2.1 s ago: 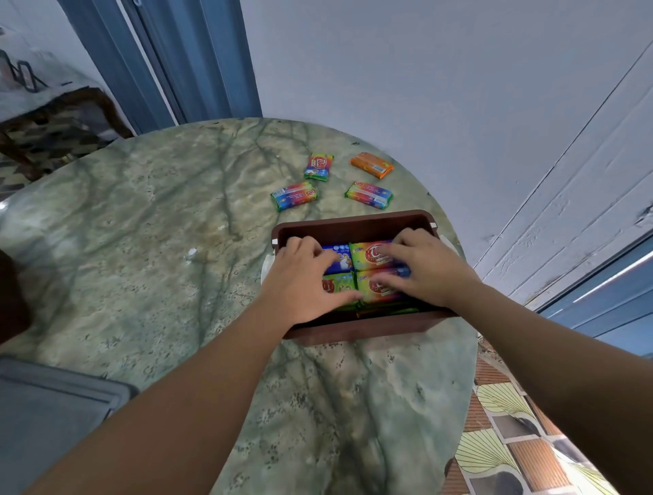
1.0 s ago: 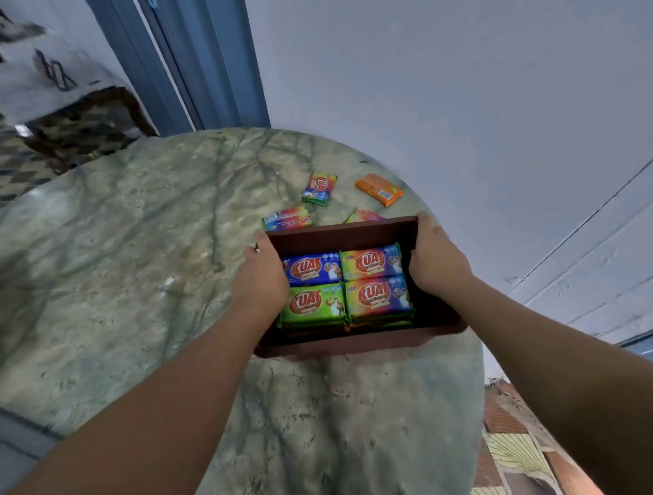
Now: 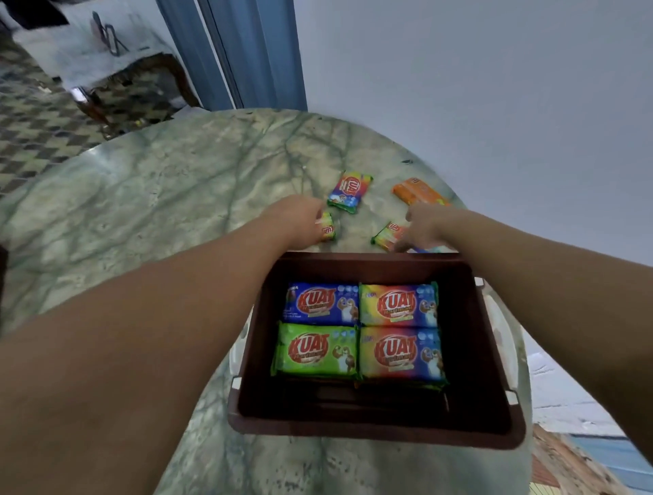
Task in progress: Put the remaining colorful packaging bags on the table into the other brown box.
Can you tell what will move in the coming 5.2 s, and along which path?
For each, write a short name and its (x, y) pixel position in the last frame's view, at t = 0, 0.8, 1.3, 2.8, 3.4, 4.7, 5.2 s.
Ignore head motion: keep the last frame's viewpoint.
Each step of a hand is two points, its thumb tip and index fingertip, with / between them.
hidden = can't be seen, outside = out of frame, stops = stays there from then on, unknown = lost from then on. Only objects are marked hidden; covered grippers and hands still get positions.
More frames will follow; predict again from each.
rainbow snack packet: (324, 227) (324, 219) (330, 236) (335, 287) (321, 265) (339, 296) (340, 296)
rainbow snack packet: (391, 237) (381, 200) (396, 241) (387, 300) (387, 300) (389, 292) (393, 291)
left hand: (321, 232)/(316, 218) (328, 242)/(306, 205) (334, 276)/(308, 224) (333, 301)/(326, 286) (316, 296)/(329, 268) (332, 321)/(332, 294) (334, 321)/(335, 289)
right hand: (386, 251)/(411, 228) (369, 220)/(395, 189) (389, 281)/(405, 216) (389, 313)/(378, 277) (389, 321)/(379, 280) (404, 293)/(390, 265) (384, 312)/(388, 263)

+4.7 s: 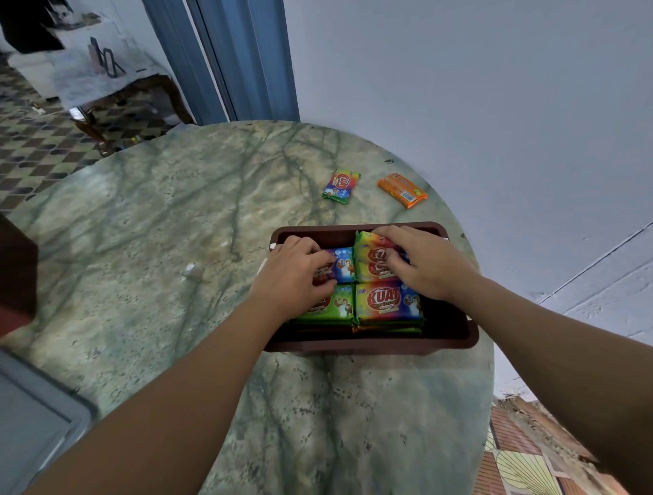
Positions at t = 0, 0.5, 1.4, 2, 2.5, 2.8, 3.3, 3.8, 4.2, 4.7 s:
brown plastic box with snack packets: (369, 289) (369, 289) (368, 289) (378, 273) stops
rainbow snack packet: (337, 265) (338, 264) (334, 248) stops
rainbow snack packet: (377, 256) (381, 256) (387, 246) stops
rainbow snack packet: (341, 185) (341, 185) (341, 185) (341, 185) (350, 174) (348, 177) (349, 193) (341, 167) (345, 247) (346, 270)
orange snack packet: (402, 190) (402, 190) (402, 190) (402, 190) (395, 167) (391, 175) (382, 189) (382, 165) (396, 249) (391, 274)
left hand: (333, 278)/(332, 258) (334, 278)/(334, 254) (317, 235)/(281, 223) (309, 222)/(294, 220) (354, 184)/(343, 187) (361, 196)/(345, 183) (361, 209)/(332, 190) (356, 183)/(328, 164) (357, 272)/(335, 240) (358, 272)/(333, 269)
right hand: (388, 249)/(377, 231) (374, 266)/(375, 230) (394, 236)/(393, 216) (398, 214)/(394, 209) (382, 190)/(387, 191) (386, 196)/(393, 180) (380, 215)/(396, 192) (372, 187)/(387, 160) (392, 277)/(388, 227) (390, 296)/(381, 244)

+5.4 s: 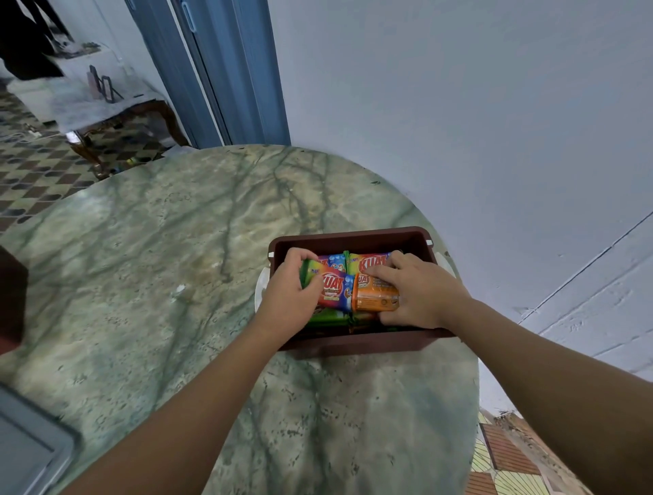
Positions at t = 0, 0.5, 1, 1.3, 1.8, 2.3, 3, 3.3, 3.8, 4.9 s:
brown plastic box with snack packets: (357, 292) (357, 292) (357, 292) (357, 292) (357, 292) (357, 292) (360, 291) (346, 308) (208, 397) (99, 491)
rainbow snack packet: (330, 287) (333, 296) (326, 300) (327, 300) (326, 300) (327, 299) outside stops
orange snack packet: (375, 292) (376, 292) (375, 290) (375, 283) (366, 296) (369, 298) (148, 485) stops
left hand: (321, 273)/(317, 261) (321, 294)/(308, 273) (325, 323)/(324, 281) (330, 321)/(325, 279) (331, 321)/(324, 279) (334, 318)/(326, 275) (282, 264)/(270, 265) (260, 283)/(252, 282) (107, 384)/(96, 391) outside
right hand: (371, 312)/(364, 261) (374, 314)/(370, 265) (374, 301)/(365, 272) (383, 271)/(370, 255) (368, 302)/(355, 271) (367, 312)/(356, 274) (419, 263)/(430, 249) (404, 274)/(412, 258) (279, 335)/(287, 315) outside

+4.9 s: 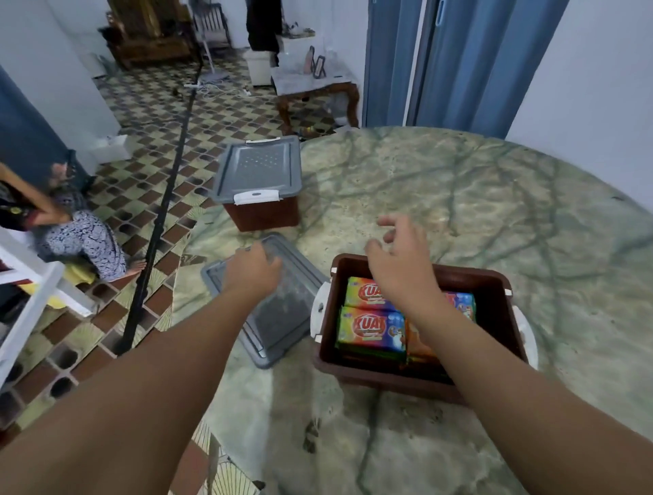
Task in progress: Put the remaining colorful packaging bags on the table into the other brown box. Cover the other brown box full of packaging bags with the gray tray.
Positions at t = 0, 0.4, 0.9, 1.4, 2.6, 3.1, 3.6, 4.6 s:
gray plastic lid: (270, 299) (281, 304) (292, 307) (272, 276) (413, 324) (404, 326) (399, 329) (401, 338)
left hand: (276, 257)/(262, 261) (259, 263)/(244, 253) (256, 256)/(240, 248) (234, 237)/(219, 250) (371, 293)/(325, 284) (363, 291)/(338, 294) (354, 289)/(319, 291) (357, 315)/(322, 268)
right hand: (370, 242)/(375, 222) (278, 274)/(313, 274) (290, 290)/(304, 300) (288, 256)/(314, 242) (478, 294)/(504, 296) (475, 303)/(497, 310) (452, 322)/(502, 312) (498, 336)/(546, 331)

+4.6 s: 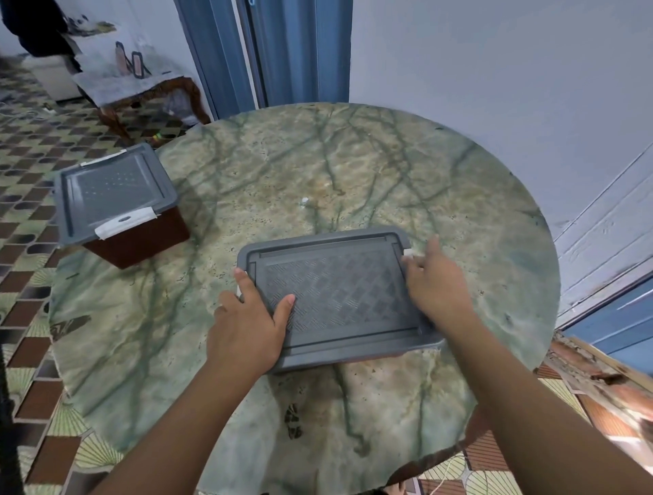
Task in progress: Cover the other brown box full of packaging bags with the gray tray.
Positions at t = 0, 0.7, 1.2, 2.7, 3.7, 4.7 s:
brown plastic box with snack packets: (347, 360) (344, 361) (338, 346) (349, 223) (294, 197) (294, 197)
gray plastic lid: (335, 296) (334, 299) (337, 268) (354, 166) (321, 158) (321, 158)
brown box with gray lid and white latches: (119, 204) (119, 204) (119, 204) (119, 204) (122, 198) (228, 195)
left hand: (289, 293)/(237, 265) (317, 239)/(298, 249) (281, 254)/(276, 284) (315, 159)/(310, 175) (82, 201)/(59, 219) (188, 184)/(184, 199)
right hand: (405, 257)/(433, 239) (409, 255)/(426, 279) (387, 258)/(401, 271) (396, 169)/(397, 184) (151, 174)/(165, 185) (259, 195)/(268, 211)

